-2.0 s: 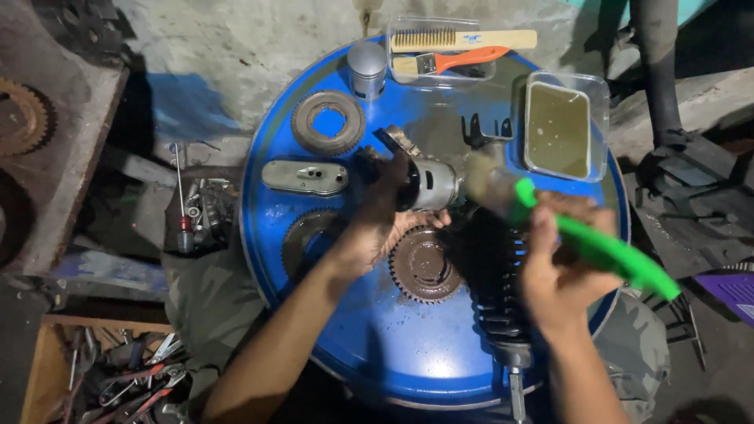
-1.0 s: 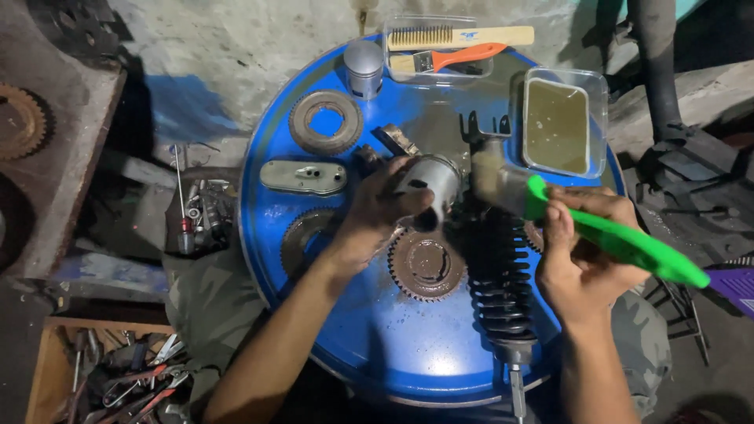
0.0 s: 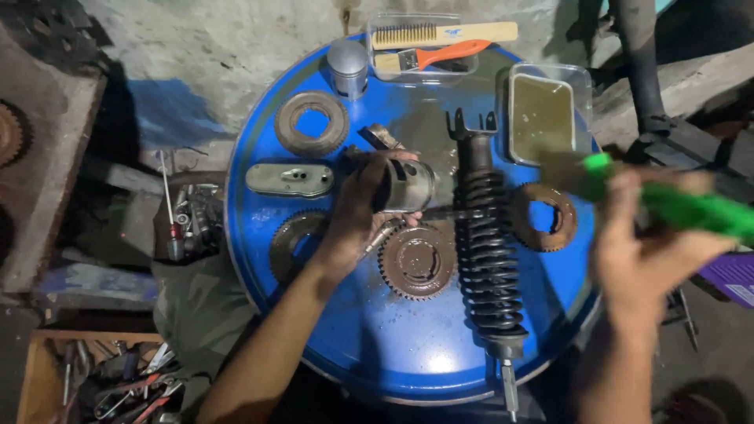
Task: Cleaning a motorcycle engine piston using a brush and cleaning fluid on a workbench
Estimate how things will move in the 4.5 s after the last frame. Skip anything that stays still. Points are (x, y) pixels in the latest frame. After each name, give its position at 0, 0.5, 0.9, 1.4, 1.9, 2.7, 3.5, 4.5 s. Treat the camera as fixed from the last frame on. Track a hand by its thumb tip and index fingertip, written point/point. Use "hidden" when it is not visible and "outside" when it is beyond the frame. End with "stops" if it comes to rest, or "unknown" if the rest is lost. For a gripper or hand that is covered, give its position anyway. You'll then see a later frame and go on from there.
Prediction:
dirty metal piston with dark crown: (404, 186) (405, 182) (400, 190) (416, 188) (415, 190) (445, 165) (424, 169) (403, 175)
green-handled paintbrush: (648, 194) (638, 175) (634, 191) (547, 215) (535, 230) (585, 202) (591, 199) (676, 189)
left hand: (379, 163)/(413, 161) (382, 160)/(407, 156) (393, 165)/(404, 163) (395, 166)/(421, 154) (400, 153)/(425, 179) (425, 183)/(426, 162) (389, 165)/(425, 154) (394, 192)/(402, 152)
right hand: (631, 176)/(696, 191) (624, 175)/(629, 185) (646, 172)/(650, 187) (520, 203)/(525, 200) (502, 214)/(508, 214) (565, 178)/(566, 186) (578, 176)/(575, 189) (656, 188)/(671, 223)

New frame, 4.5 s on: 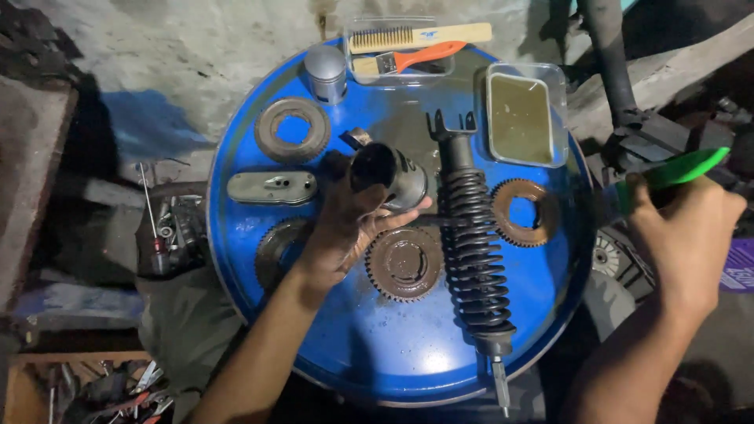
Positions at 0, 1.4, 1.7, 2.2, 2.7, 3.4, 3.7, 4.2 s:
dirty metal piston with dark crown: (389, 179) (393, 212) (383, 203) (370, 199) (392, 188) (401, 190) (391, 189) (384, 185)
green-handled paintbrush: (654, 181) (550, 286) (629, 189) (628, 180) (612, 190) (523, 232) (641, 175) (626, 184)
left hand: (380, 197)/(387, 156) (413, 254)/(396, 173) (407, 242)/(390, 164) (347, 184)/(378, 167) (368, 167)/(405, 171) (378, 164)/(416, 181) (347, 159)/(422, 188) (401, 208)/(392, 160)
right hand: (635, 181)/(651, 214) (516, 276)/(528, 268) (633, 170)/(638, 182) (620, 187)/(639, 216) (624, 176)/(635, 184) (499, 218)/(504, 218) (645, 165)/(658, 156) (617, 189)/(636, 208)

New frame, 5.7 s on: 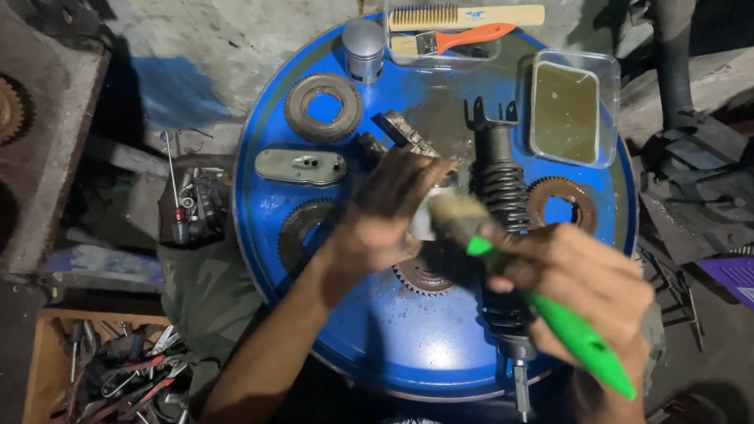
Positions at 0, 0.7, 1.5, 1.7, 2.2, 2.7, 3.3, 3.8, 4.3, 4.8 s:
dirty metal piston with dark crown: (431, 212) (402, 178) (383, 171) (383, 127) (443, 113) (444, 123) (452, 125) (460, 137) (425, 117) (402, 98)
green-handled paintbrush: (524, 289) (617, 194) (593, 153) (593, 123) (597, 94) (605, 202) (573, 246) stops
small black wire brush: (449, 217) (449, 217) (449, 217) (449, 217) (449, 217) (449, 217) (449, 217) (449, 217) (431, 219) (528, 84)
left hand: (426, 230)/(447, 160) (432, 193)/(405, 140) (413, 177)/(385, 132) (418, 153)/(385, 78) (466, 151)/(454, 62) (471, 151)/(449, 75) (480, 148)/(465, 79) (469, 150)/(458, 86) (458, 141)/(431, 65) (446, 142)/(402, 48)
right hand: (523, 323)/(502, 288) (579, 178)/(585, 174) (578, 143)/(580, 143) (580, 112)/(577, 118) (584, 69)/(586, 85) (593, 197)/(614, 218) (493, 320)/(656, 351) unknown

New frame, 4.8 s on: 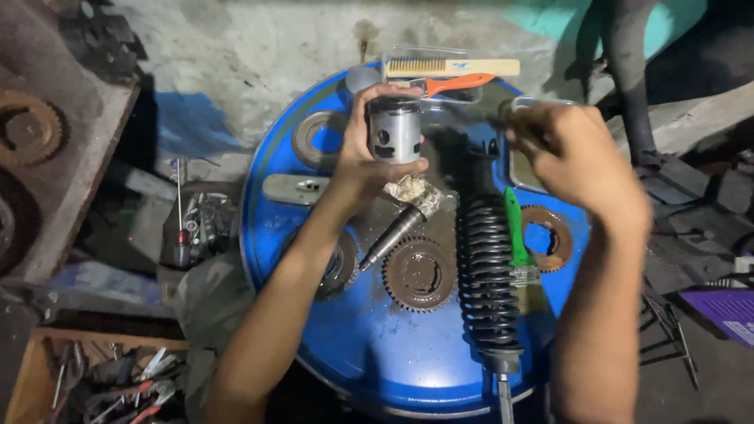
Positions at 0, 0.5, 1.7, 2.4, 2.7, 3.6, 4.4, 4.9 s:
dirty metal piston with dark crown: (395, 130) (400, 144) (419, 153) (417, 156) (427, 168) stops
small black wire brush: (501, 121) (491, 117) (496, 135) (490, 154) (487, 155) (475, 177) (480, 163) (477, 163)
left hand: (432, 167)/(395, 90) (421, 191)/(425, 100) (444, 179)/(425, 114) (451, 166)/(421, 117) (457, 169)/(434, 135) (454, 171)/(432, 129) (452, 177)/(433, 137) (457, 185)/(433, 138)
right hand: (514, 143)/(501, 133) (501, 116)/(485, 114) (512, 113)/(507, 157) (479, 127)/(505, 163) (473, 137)/(504, 165) (475, 146)/(503, 168) (469, 147)/(500, 168) (473, 148)/(505, 171)

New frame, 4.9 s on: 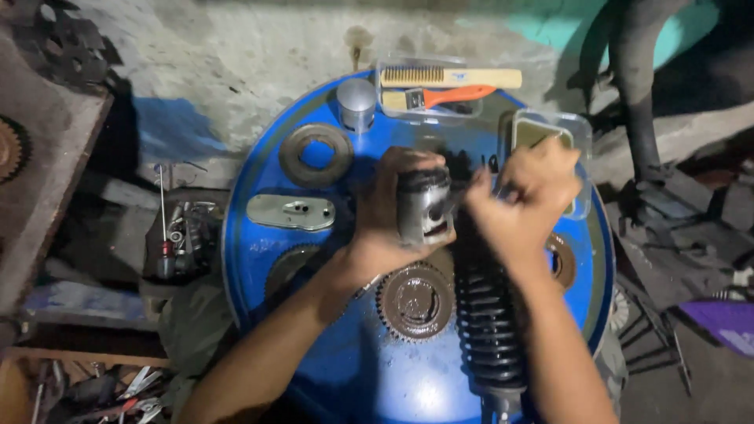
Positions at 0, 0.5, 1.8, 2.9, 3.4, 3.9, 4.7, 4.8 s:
small black wire brush: (477, 192) (479, 188) (500, 180) (505, 167) (483, 186) (474, 203) stops
left hand: (456, 220)/(430, 170) (457, 220)/(427, 175) (462, 225)/(434, 174) (461, 217)/(439, 176) (457, 218)/(434, 173) (450, 211)/(422, 164) (461, 230)/(437, 156) (457, 227)/(435, 159)
right hand: (473, 175)/(508, 201) (481, 171)/(511, 200) (495, 165)/(523, 193) (447, 209)/(506, 184) (451, 234)/(498, 201) (477, 172)/(490, 203) (484, 178)/(499, 201) (483, 181)/(502, 207)

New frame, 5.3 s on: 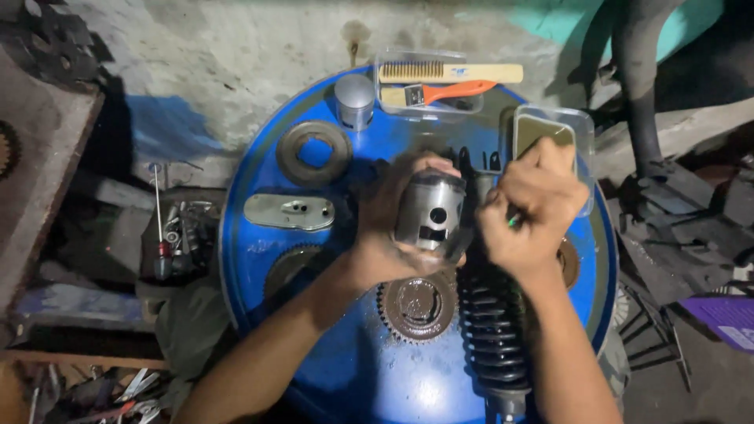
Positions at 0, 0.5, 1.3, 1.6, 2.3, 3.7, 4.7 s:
dirty metal piston with dark crown: (430, 213) (427, 211) (429, 195) (424, 187) (433, 194) (430, 181) (420, 176)
small black wire brush: (483, 224) (475, 228) (501, 185) (482, 179) (476, 181) (508, 157) (489, 192)
left hand: (469, 248)/(443, 159) (467, 253)/(443, 171) (446, 230)/(435, 132) (443, 219)/(429, 129) (422, 201)/(444, 151) (423, 192)/(439, 131) (394, 122)/(428, 164)
right hand: (493, 189)/(514, 217) (491, 190)/(509, 219) (509, 158)/(517, 189) (434, 246)/(448, 145) (444, 224)/(454, 146) (510, 147)/(501, 160) (481, 152)/(498, 183)

